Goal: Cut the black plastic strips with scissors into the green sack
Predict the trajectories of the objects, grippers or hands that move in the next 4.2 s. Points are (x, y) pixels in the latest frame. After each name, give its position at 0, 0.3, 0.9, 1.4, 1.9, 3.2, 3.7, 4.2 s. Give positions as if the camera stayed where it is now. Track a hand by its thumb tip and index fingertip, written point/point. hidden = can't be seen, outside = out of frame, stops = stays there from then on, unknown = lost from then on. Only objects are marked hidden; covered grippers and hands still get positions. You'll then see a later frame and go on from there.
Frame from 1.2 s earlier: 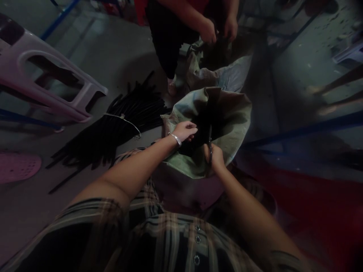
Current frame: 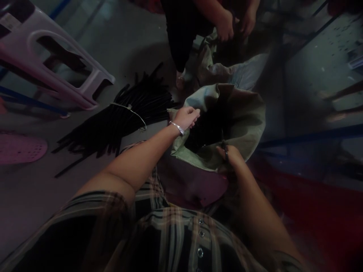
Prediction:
black-handled scissors: (225, 147) (227, 150) (223, 150) (222, 153) (216, 149) hidden hidden (212, 156)
left hand: (201, 110)/(198, 117) (196, 109)/(193, 115) (194, 115)/(193, 120) (180, 101)/(179, 107) (128, 81)/(130, 88) (143, 118)/(137, 110) (148, 122)/(146, 122) (152, 112)/(149, 110)

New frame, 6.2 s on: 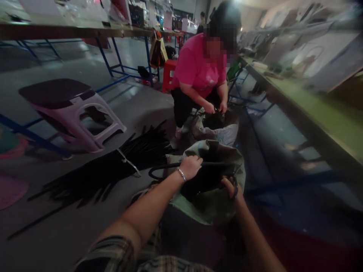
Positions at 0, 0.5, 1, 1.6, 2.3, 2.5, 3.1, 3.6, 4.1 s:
black-handled scissors: (234, 182) (223, 179) (217, 174) (219, 176) (216, 179) (214, 180) (209, 182) stops
long black plastic strip: (169, 165) (150, 155) (198, 169) (201, 164) (172, 176) (169, 175) (165, 174) stops
left hand: (201, 166)/(201, 162) (198, 165)/(194, 164) (199, 170)/(200, 170) (207, 166)/(208, 162) (207, 169)/(209, 168) (205, 169)/(207, 169) (202, 170)/(203, 171) (201, 169)/(201, 172) (205, 169)/(205, 170)
right hand: (225, 177)/(224, 177) (215, 176)/(215, 179) (212, 175)/(212, 176) (214, 177)/(213, 178) (212, 179)/(211, 183) (209, 180)/(210, 186) (205, 183)/(206, 191) (205, 183)/(204, 191) (205, 186)/(204, 189)

